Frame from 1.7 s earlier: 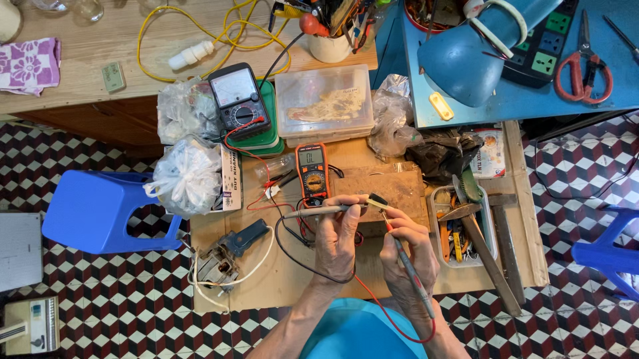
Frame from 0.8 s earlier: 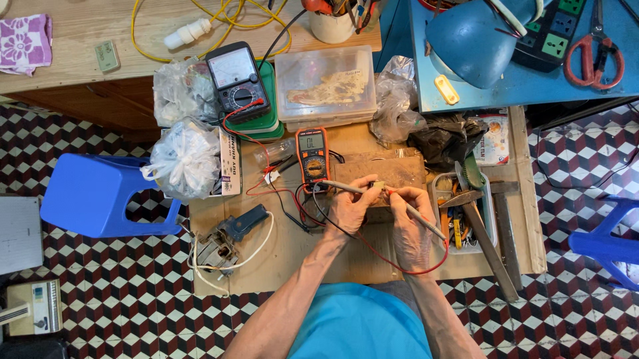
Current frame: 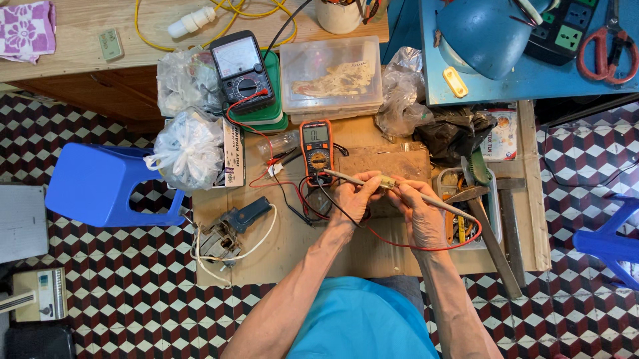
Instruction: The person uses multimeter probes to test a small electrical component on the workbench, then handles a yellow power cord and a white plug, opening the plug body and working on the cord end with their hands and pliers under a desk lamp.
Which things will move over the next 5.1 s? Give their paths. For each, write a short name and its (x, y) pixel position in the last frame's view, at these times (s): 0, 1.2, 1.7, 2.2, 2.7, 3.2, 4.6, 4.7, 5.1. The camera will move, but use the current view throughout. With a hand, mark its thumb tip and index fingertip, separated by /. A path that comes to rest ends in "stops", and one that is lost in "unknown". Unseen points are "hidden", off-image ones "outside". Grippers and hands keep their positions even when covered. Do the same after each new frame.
grey probe with black lead: (345, 177) (350, 178) (338, 171) (337, 170) (336, 170) (338, 171) (347, 179) (346, 178) (330, 239)
grey probe with red lead: (441, 204) (450, 202) (457, 202) (454, 203) (454, 203) (455, 204) (460, 195) (462, 193) (471, 199)
left hand: (377, 177)/(379, 174) (377, 178)/(383, 168) (360, 166)/(374, 169) (361, 167)/(374, 168) (360, 168)/(373, 170) (362, 170)/(374, 171) (374, 171)/(381, 170) (371, 170)/(379, 168) (348, 232)/(350, 218)
right hand: (405, 186)/(401, 182) (408, 184)/(405, 184) (416, 183)/(412, 184) (411, 186)/(409, 188) (412, 187)/(409, 191) (411, 188)/(408, 191) (419, 179)/(417, 182) (418, 177)/(416, 179) (429, 176)/(427, 175)

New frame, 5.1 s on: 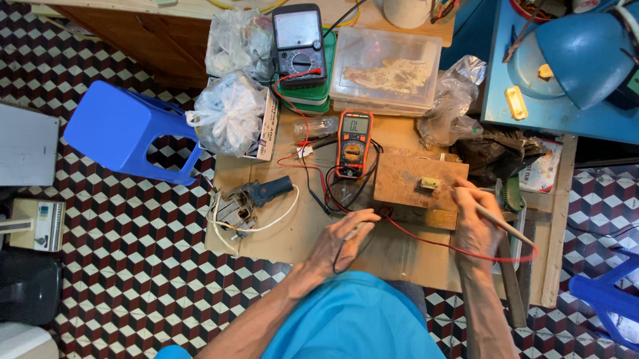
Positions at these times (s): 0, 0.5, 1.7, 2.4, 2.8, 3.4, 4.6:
grey probe with black lead: (352, 232) (375, 243) (431, 256) stops
red multimeter probe: (324, 183) (324, 183) (315, 217) (421, 235) (417, 247) (451, 249) (418, 224)
black multimeter probe: (319, 201) (319, 201) hidden (384, 220) (386, 230) (449, 253) (404, 225)
clear bottle with yellow cap: (316, 127) (316, 127) (316, 127) (316, 127) (316, 127) (311, 125) (285, 129)
left hand: (369, 229)/(373, 216) (369, 255)/(360, 249) (319, 215)/(313, 213) (376, 242)/(374, 227) (410, 266)/(411, 266) (322, 131)/(326, 113) (379, 239)/(387, 225)
right hand: (463, 191)/(459, 190) (590, 279)/(600, 270) (414, 268)/(414, 253) (394, 234)/(380, 223) (396, 247)/(385, 228) (445, 256)/(436, 250) (408, 237)/(404, 220)

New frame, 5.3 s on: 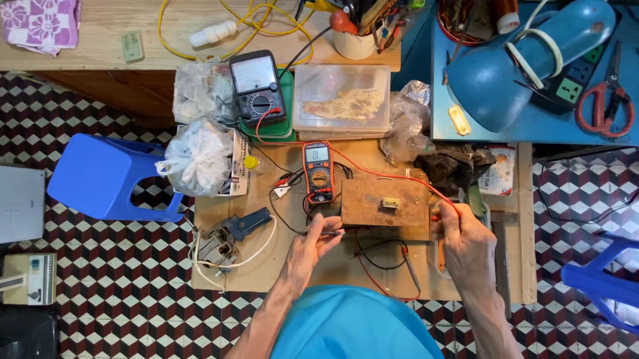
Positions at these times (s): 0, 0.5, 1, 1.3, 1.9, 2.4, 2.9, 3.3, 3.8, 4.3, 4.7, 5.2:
red multimeter probe: (449, 207) (431, 212) (420, 211) (421, 210) (422, 208) (423, 207) (418, 205) (416, 207) (410, 212) (411, 217) (413, 218) (410, 204)
black multimeter probe: (326, 233) (354, 200) (357, 200) (356, 200) (362, 199) (362, 197) (354, 196) (351, 197) (350, 201) (354, 204) (360, 212) (352, 194)
left hand: (320, 221)/(337, 222) (368, 202)/(369, 198) (370, 201)/(371, 199) (370, 199)/(371, 197) (373, 198)/(374, 196) (372, 195)/(373, 193) (368, 194)/(370, 191) (366, 196)/(367, 193) (365, 203)/(366, 199) (374, 208)/(374, 198) (382, 220)/(383, 196) (372, 202)/(370, 190)
right hand: (445, 208)/(437, 210) (420, 210)/(419, 205) (413, 207)/(409, 205) (413, 205)/(409, 204) (414, 205)/(410, 204) (416, 203)/(412, 202) (411, 203)/(405, 203) (409, 203)/(405, 202) (402, 208)/(401, 204) (409, 210)/(405, 203) (412, 209)/(409, 202) (402, 206)/(395, 202)

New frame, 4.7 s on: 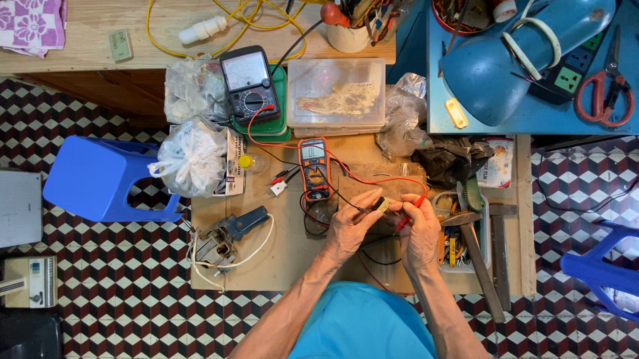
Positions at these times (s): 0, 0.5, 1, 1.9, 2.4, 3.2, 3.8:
small yellow and black component: (381, 204) (377, 199) (381, 197) (369, 195) stops
red multimeter probe: (411, 212) (408, 199) (400, 191) (416, 211) (399, 207) stops
black multimeter probe: (357, 208) (350, 190) (354, 189) (340, 191) stops
left hand: (380, 216)/(380, 192) (370, 198)/(368, 186) (375, 194)/(372, 179) (348, 194)/(349, 186) (351, 192)/(352, 188) stops
right hand: (410, 204)/(407, 196) (401, 201)/(393, 197) (395, 192)/(386, 200) (419, 196)/(404, 207) (381, 207)/(386, 203) stops

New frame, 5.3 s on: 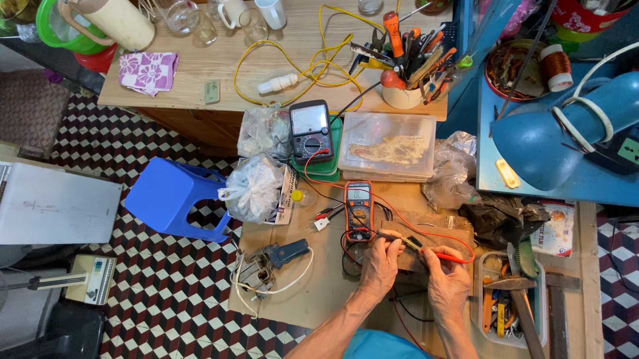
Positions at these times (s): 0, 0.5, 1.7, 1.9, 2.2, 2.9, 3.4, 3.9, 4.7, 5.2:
small yellow and black component: (412, 243) (413, 243) (425, 244) (428, 245) (428, 244) (427, 248) (424, 248) stops
red multimeter probe: (447, 257) (445, 255) (453, 251) (456, 250) (458, 250) (457, 253) (454, 255) (448, 249) (455, 256) (454, 258)
black multimeter probe: (389, 237) (388, 236) (402, 237) (403, 238) (405, 237) (405, 241) (403, 241) (402, 234) (400, 232) (397, 230)
left hand: (399, 239)/(397, 238) (398, 238)/(398, 235) (413, 243)/(412, 239) (414, 244)/(413, 241) (415, 244)/(415, 240) (413, 248)/(413, 242) (411, 247)/(411, 242) (413, 242)/(414, 237) (413, 236)/(413, 232) (412, 235)/(412, 231)

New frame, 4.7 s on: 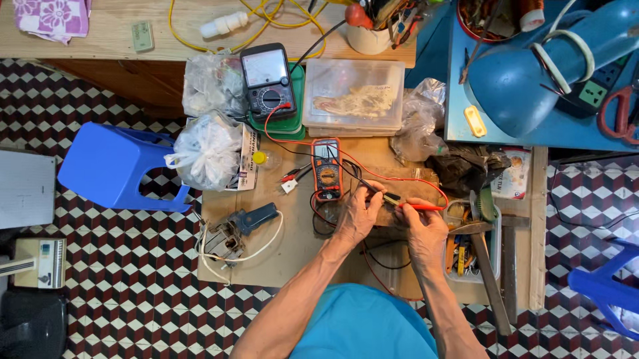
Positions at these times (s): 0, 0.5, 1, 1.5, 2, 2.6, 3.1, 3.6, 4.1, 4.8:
right hand: (408, 203)/(408, 198) (406, 201)/(407, 199) (404, 199)/(406, 198) (404, 198)/(406, 198) (406, 197)/(407, 196) (406, 195)/(406, 189) stops

